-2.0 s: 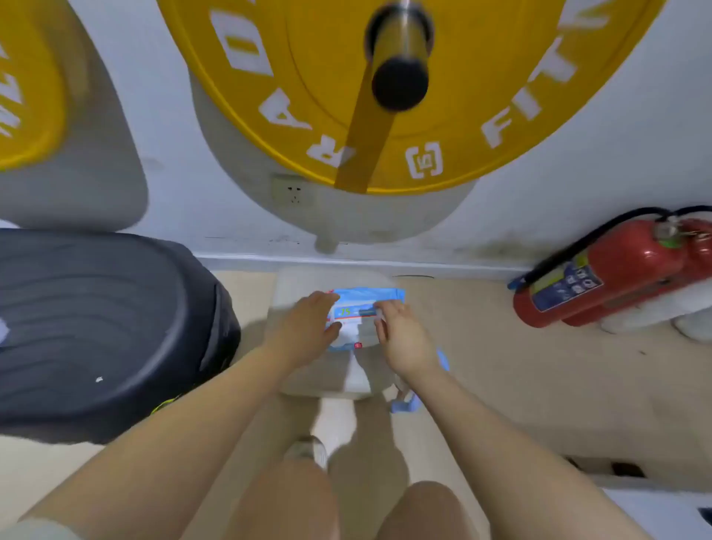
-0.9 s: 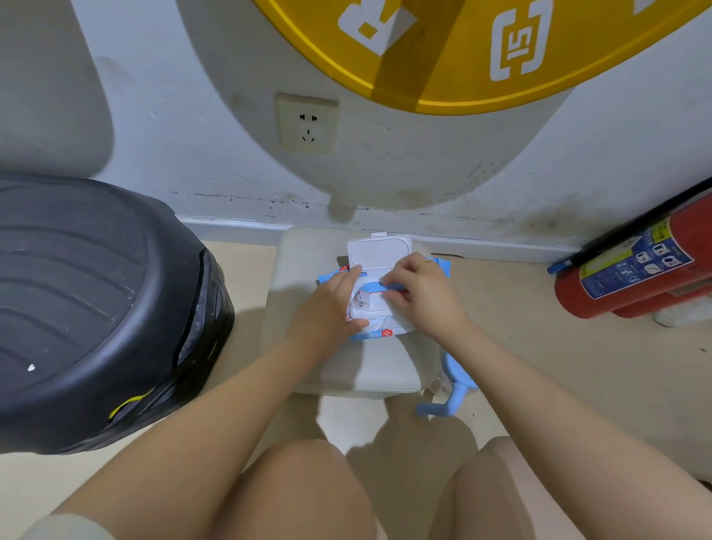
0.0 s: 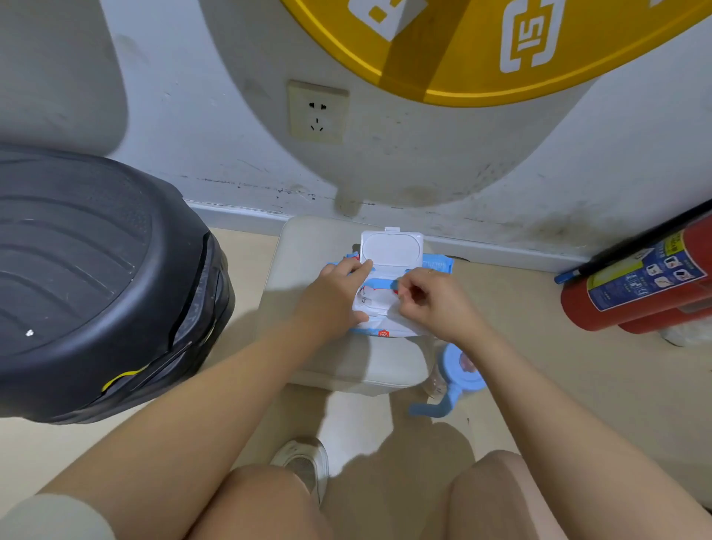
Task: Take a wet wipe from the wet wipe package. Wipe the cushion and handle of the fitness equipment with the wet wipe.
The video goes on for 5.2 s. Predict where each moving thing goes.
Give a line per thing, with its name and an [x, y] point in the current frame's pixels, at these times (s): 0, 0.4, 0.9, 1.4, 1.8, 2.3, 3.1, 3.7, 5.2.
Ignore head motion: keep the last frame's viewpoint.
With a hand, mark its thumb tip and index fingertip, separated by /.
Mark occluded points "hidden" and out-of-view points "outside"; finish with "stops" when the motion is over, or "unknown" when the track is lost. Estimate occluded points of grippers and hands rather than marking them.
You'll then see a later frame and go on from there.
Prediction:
blue and white wet wipe package: [387, 296] [391, 292] [397, 292] [407, 286] [393, 289] [393, 322] stops
white wet wipe: hidden [384, 295] [419, 279] [472, 262] [469, 271] hidden hidden hidden hidden
left hand: [362, 314]/[368, 259] [382, 313]/[371, 280] [386, 298]/[380, 269] [402, 277]/[397, 207] [371, 308]/[384, 294] unknown
right hand: [406, 296]/[404, 299] [399, 284]/[394, 286] [451, 269]/[453, 275] [502, 235]/[499, 241] [490, 245]/[492, 247] unknown

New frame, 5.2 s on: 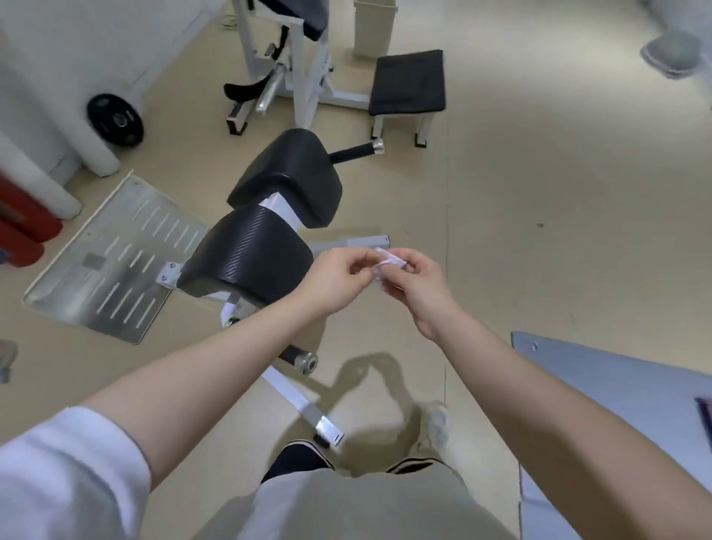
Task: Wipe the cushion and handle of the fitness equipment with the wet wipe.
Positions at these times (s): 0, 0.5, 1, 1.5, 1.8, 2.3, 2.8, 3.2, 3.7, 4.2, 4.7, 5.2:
white wet wipe: [387, 263] [329, 192] [201, 204] [173, 274] [190, 265] [186, 253] [179, 275] [196, 246] [201, 245] [219, 220] [210, 227] [194, 251]
left hand: [373, 270]/[390, 261] [274, 218]/[276, 214] [189, 244]/[176, 255] [195, 265]/[199, 277] [194, 270]/[191, 272] [195, 268]/[187, 267] [198, 260]/[189, 265] [198, 266]/[192, 273] [200, 250]/[195, 270] [213, 245]/[201, 270] [212, 244]/[200, 270] [192, 258]/[191, 263]
right hand: [378, 268]/[378, 256] [330, 182]/[320, 183] [187, 192]/[184, 200] [165, 270]/[166, 278] [185, 259]/[187, 270] [186, 273]/[177, 286] [184, 272]/[188, 281] [197, 246]/[204, 252] [207, 237]/[197, 252] [233, 207]/[222, 227] [218, 219]/[210, 236] [197, 245]/[202, 254]

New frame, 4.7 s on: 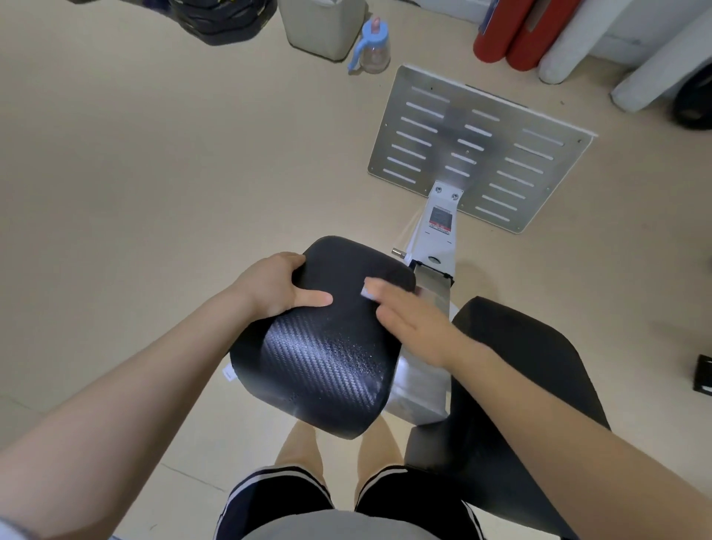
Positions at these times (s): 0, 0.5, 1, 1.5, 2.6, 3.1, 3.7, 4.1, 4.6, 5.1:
white wet wipe: [368, 292] [354, 260] [328, 270] [302, 297] [343, 299] [360, 343] [340, 366] [264, 377] [271, 347] [300, 361]
left hand: [334, 296]/[314, 271] [306, 268]/[316, 262] [294, 257]/[312, 269] [286, 254]/[304, 264] [261, 285]/[283, 297] [244, 299]/[280, 301] [229, 350]/[263, 348] [201, 342]/[245, 317] [181, 338]/[247, 327] [195, 372]/[237, 356]
right hand: [374, 308]/[362, 288] [355, 266]/[357, 267] [327, 283]/[324, 261] [273, 330]/[279, 285] [296, 279]/[311, 295] [328, 365]/[364, 340] [309, 395]/[347, 355] [215, 406]/[244, 351] [225, 368]/[262, 327] [270, 389]/[302, 351]

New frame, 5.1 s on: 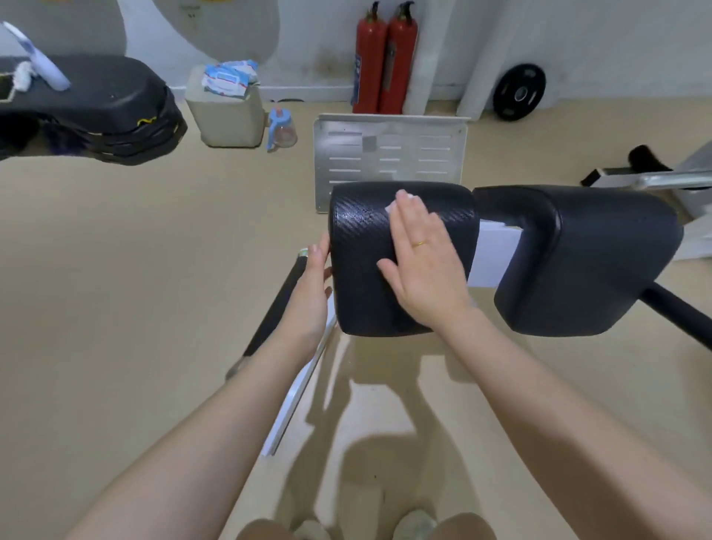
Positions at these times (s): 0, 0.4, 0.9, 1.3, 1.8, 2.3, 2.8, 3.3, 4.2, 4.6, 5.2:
white wet wipe: [400, 205] [358, 297] [386, 305] [435, 232] [446, 238] [404, 306] [419, 273] [396, 330] [395, 347] [403, 322] [341, 249]
left hand: [317, 242]/[346, 221] [319, 273]/[343, 242] [355, 290]/[339, 245] [348, 281]/[330, 245] [348, 280]/[328, 245] [340, 288]/[334, 242] [344, 291]/[332, 244] [346, 295]/[335, 249] [356, 320]/[331, 278] [351, 321]/[334, 276] [334, 310]/[339, 271]
right hand: [382, 255]/[396, 203] [366, 335]/[359, 295] [386, 344]/[383, 306] [418, 274]/[430, 223] [431, 273]/[448, 224] [401, 339]/[397, 311] [435, 271]/[425, 247] [412, 332]/[396, 325] [410, 347]/[396, 341] [408, 331]/[414, 296] [348, 282]/[336, 252]

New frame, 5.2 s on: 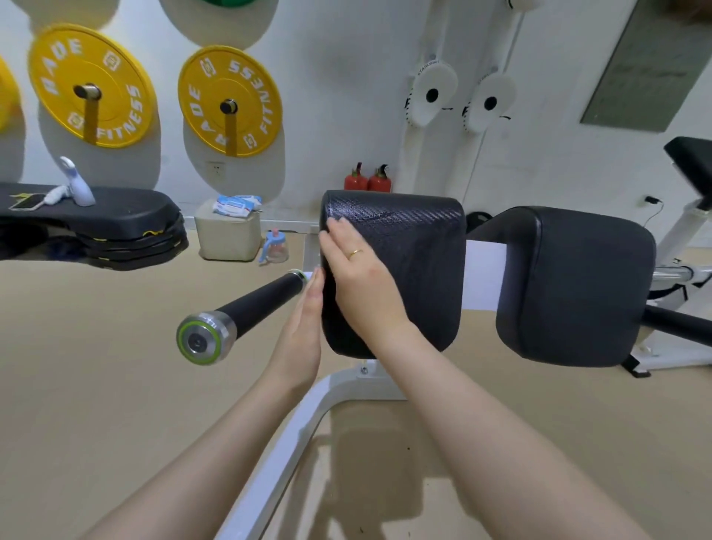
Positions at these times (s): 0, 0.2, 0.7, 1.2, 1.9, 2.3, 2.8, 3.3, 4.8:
white wet wipe: [333, 225] [384, 218] [343, 261] [351, 334] [428, 244] [415, 315] [420, 306] [416, 316] [285, 149]
left hand: [322, 278]/[329, 260] [312, 270]/[339, 252] [297, 275]/[330, 262] [326, 262]/[328, 240] [328, 258]/[345, 240] [336, 257]/[343, 242] [329, 276]/[336, 257] [306, 305]/[328, 283] [269, 139]/[269, 125]
right hand: [339, 262]/[326, 234] [396, 224]/[388, 213] [356, 272]/[344, 268] [363, 332]/[353, 337] [442, 255]/[433, 259] [429, 326]/[414, 324] [415, 318]/[411, 312] [422, 333]/[410, 322] [291, 164]/[268, 143]

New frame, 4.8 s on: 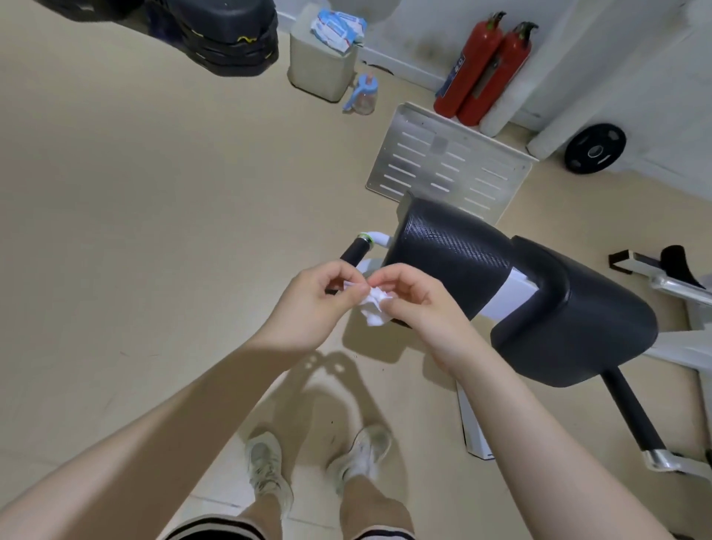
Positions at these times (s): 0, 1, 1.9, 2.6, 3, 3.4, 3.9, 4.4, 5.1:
white wet wipe: [374, 303] [397, 230] [399, 209] [427, 192] [427, 190] [478, 215] [501, 237] [458, 274] [394, 327]
left hand: [367, 286]/[369, 294] [389, 241]/[395, 240] [411, 199]/[422, 193] [431, 190]/[430, 183] [424, 194]/[428, 186] [423, 192]/[428, 188] [428, 204]/[430, 202] [413, 241]/[417, 225] [356, 329]/[366, 287]
right hand: [375, 302]/[366, 292] [408, 213]/[392, 225] [399, 187]/[400, 204] [425, 178]/[420, 200] [428, 174]/[415, 194] [488, 202]/[469, 212] [495, 230]/[482, 241] [483, 310]/[476, 300] [394, 334]/[396, 332]

